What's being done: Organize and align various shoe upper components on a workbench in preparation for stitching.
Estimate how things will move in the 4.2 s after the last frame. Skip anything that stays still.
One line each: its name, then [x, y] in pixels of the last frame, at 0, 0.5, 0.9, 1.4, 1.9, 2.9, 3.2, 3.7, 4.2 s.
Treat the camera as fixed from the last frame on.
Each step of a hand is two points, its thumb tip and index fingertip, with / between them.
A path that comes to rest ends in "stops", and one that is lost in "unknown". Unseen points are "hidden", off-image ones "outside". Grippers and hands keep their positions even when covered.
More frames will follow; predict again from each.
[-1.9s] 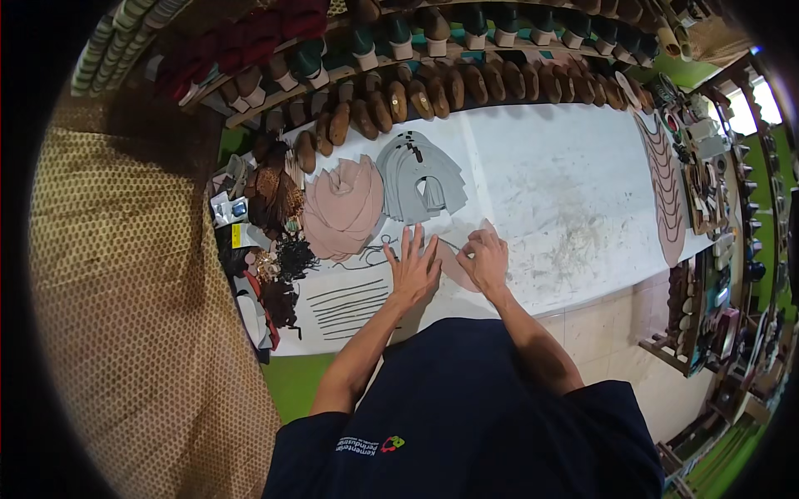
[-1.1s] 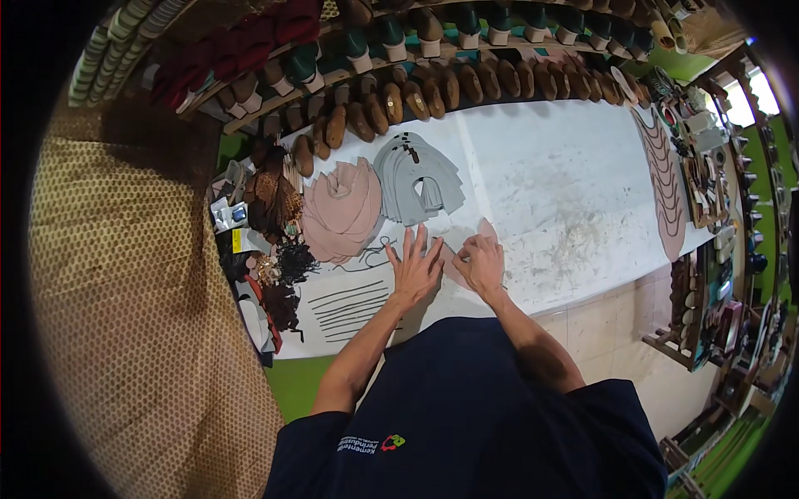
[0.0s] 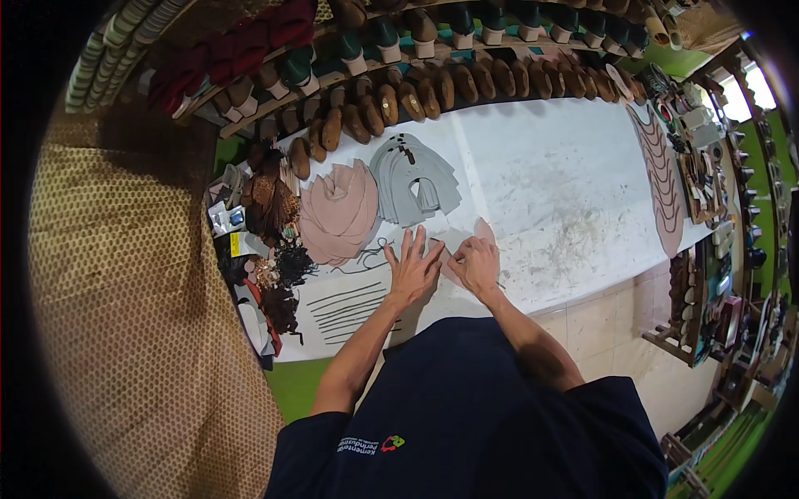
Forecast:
pink U-shaped shoe upper: [452, 273] [453, 273] [454, 274] [459, 275] [460, 275] [464, 275] [466, 276] [469, 275] [472, 272]
thin black strip: [448, 252] [449, 253] [450, 254] [457, 260] [459, 261] [462, 259] [463, 259] [466, 258] [474, 258]
left hand: [437, 264]/[442, 243] [441, 266]/[448, 245] [441, 267]/[449, 249] [441, 269]/[453, 250] [440, 270]/[454, 252] [443, 273]/[458, 256] [446, 274]/[460, 255] [452, 278]/[458, 258] [455, 276]/[458, 257]
right hand: [453, 258]/[458, 257] [455, 257]/[459, 258] [457, 263]/[461, 255] [469, 271]/[471, 267] [471, 268]/[474, 265] [473, 260]/[477, 259] [474, 259]/[476, 257] [482, 267]/[490, 258] [506, 262]/[509, 260]

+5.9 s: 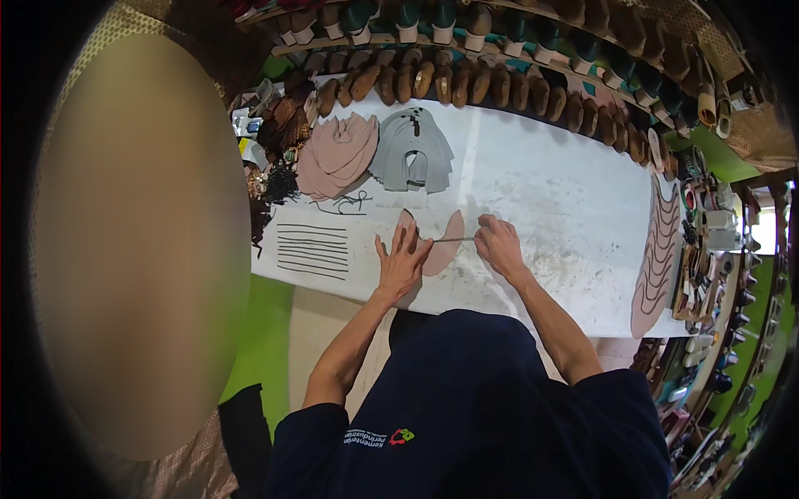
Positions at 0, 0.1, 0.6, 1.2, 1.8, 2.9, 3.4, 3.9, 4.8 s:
left hand: [418, 264]/[431, 238] [417, 264]/[431, 240] [430, 261]/[438, 240] [437, 261]/[442, 238] [443, 260]/[444, 238] unknown
right hand: [478, 240]/[480, 237] [477, 237]/[479, 235] [476, 232]/[477, 227] [471, 222]/[473, 218] [465, 215]/[465, 208] [457, 212]/[458, 207] [456, 212]/[458, 207] [458, 214]/[459, 209] [463, 215]/[463, 208]

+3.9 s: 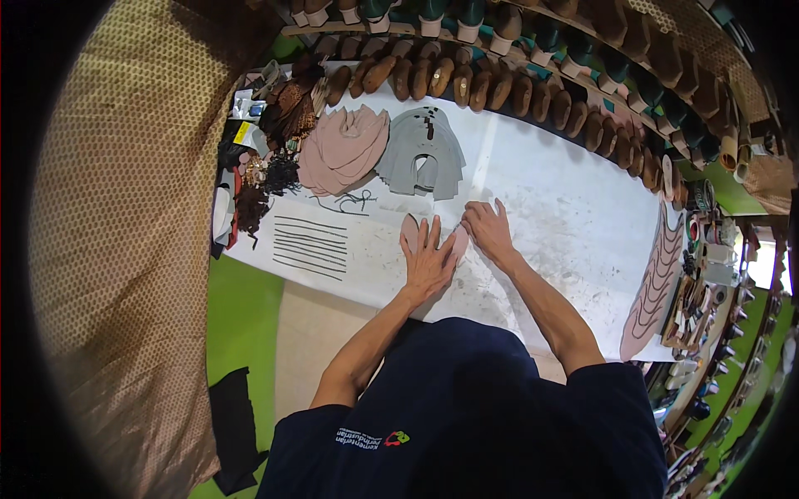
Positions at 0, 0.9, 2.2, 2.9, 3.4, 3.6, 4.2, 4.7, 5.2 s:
pink U-shaped shoe upper: [434, 262] [435, 263] [435, 261] [432, 264] [430, 264] [428, 262] [418, 251] [428, 258] [469, 275]
thin black strip: [441, 246] [442, 244] [442, 240] [433, 247] [432, 247] [432, 247] [426, 241] [430, 243] [473, 262]
left hand: [454, 257]/[456, 233] [453, 250]/[458, 228] [451, 251]/[462, 221] [420, 265]/[415, 240] [413, 253]/[410, 228] [410, 243]/[413, 217] [409, 238]/[416, 210] [414, 247]/[407, 229] [450, 246]/[444, 243]
right hand: [464, 222]/[465, 217] [470, 224]/[470, 217] [470, 220]/[469, 215] [467, 243]/[458, 225] [454, 258]/[447, 240] [445, 266]/[440, 246] [426, 259]/[430, 238] [459, 253]/[467, 252] [505, 276]/[508, 276]

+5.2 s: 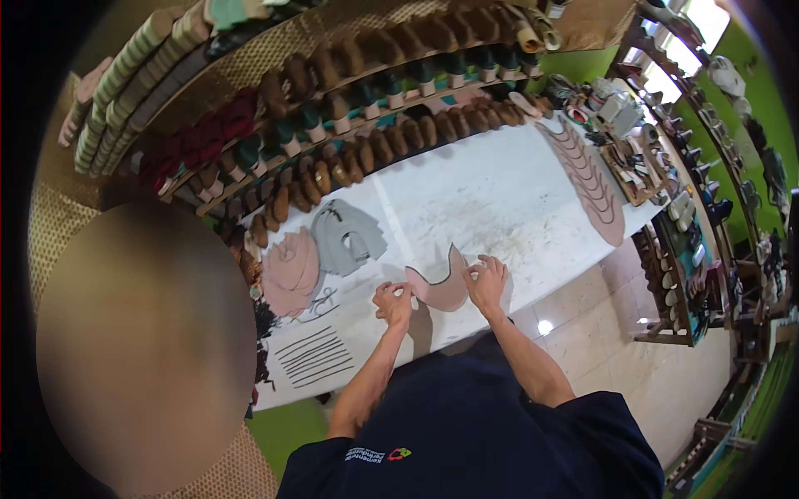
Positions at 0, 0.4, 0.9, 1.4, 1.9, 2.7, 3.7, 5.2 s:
pink U-shaped shoe upper: [442, 294] [533, 280] [565, 255] [565, 230] [546, 184] [526, 160] stops
thin black strip: [437, 283] [530, 268] [563, 244] [561, 219] [542, 174] [521, 150] stops
left hand: [412, 285]/[407, 288] [502, 269]/[497, 269] [535, 248]/[530, 248] [534, 227]/[527, 229] [512, 184]/[508, 186] [488, 156]/[486, 160] [487, 157]/[484, 162] [523, 168]/[502, 153]
right hand: [467, 272]/[470, 271] [551, 262]/[552, 260] [579, 238]/[579, 235] [577, 215]/[577, 211] [557, 172]/[557, 167] [537, 149]/[538, 147] [535, 150]/[536, 148] [532, 160]/[528, 147]

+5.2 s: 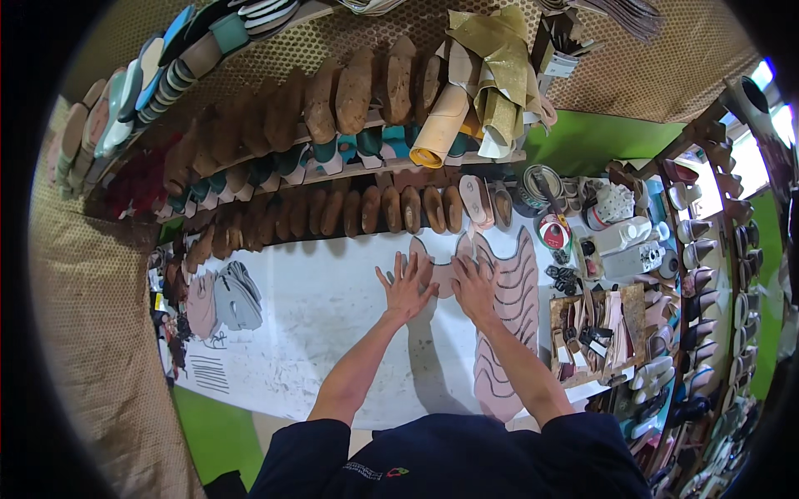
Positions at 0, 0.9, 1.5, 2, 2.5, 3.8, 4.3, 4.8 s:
pink U-shaped shoe upper: hidden hidden [200, 309] [200, 309] [200, 309] [202, 286] [172, 240] [234, 354]
left hand: [438, 285]/[425, 256] [411, 316]/[407, 291] [336, 381]/[334, 386] [260, 416]/[256, 416] [237, 411]/[223, 401] [220, 320]/[218, 309] [221, 324]/[218, 313] [217, 347]/[212, 333]
right hand: [455, 280]/[457, 261] [443, 309]/[437, 298] [364, 380]/[365, 375] [280, 393]/[282, 390] [235, 359]/[238, 355] [201, 276]/[204, 271] [175, 240]/[174, 234] [243, 356]/[239, 352]

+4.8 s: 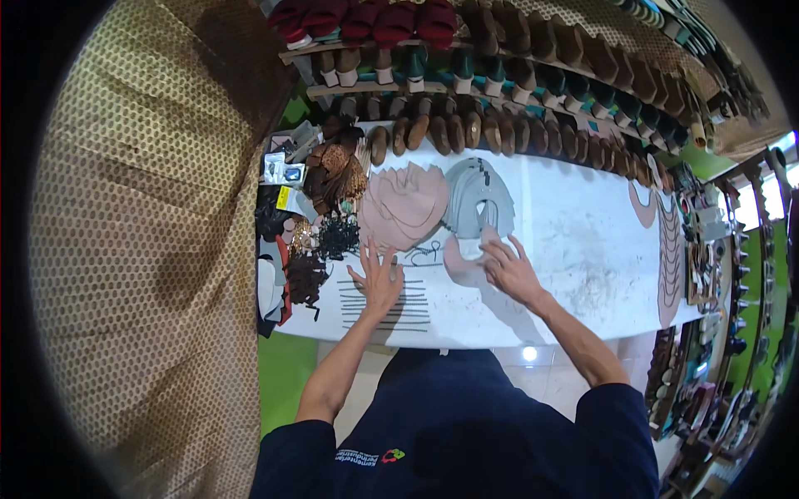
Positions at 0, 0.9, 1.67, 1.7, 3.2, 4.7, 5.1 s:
pink U-shaped shoe upper: [467, 269] [486, 301] [475, 300] stops
thin black strip: [407, 281] [386, 282] [443, 294] [448, 295] [503, 305] [491, 286] [493, 286]
left hand: [400, 269]/[392, 249] [364, 293]/[360, 280] [430, 298]/[428, 295] [432, 298]/[431, 294] [462, 304]/[460, 302] [444, 280]/[447, 273] [445, 277]/[452, 268]
right hand: [488, 270]/[487, 263] [429, 282]/[431, 277] [465, 293]/[468, 289] [470, 295]/[474, 291] [479, 311]/[483, 305] [457, 269]/[459, 266] [457, 268]/[460, 266]

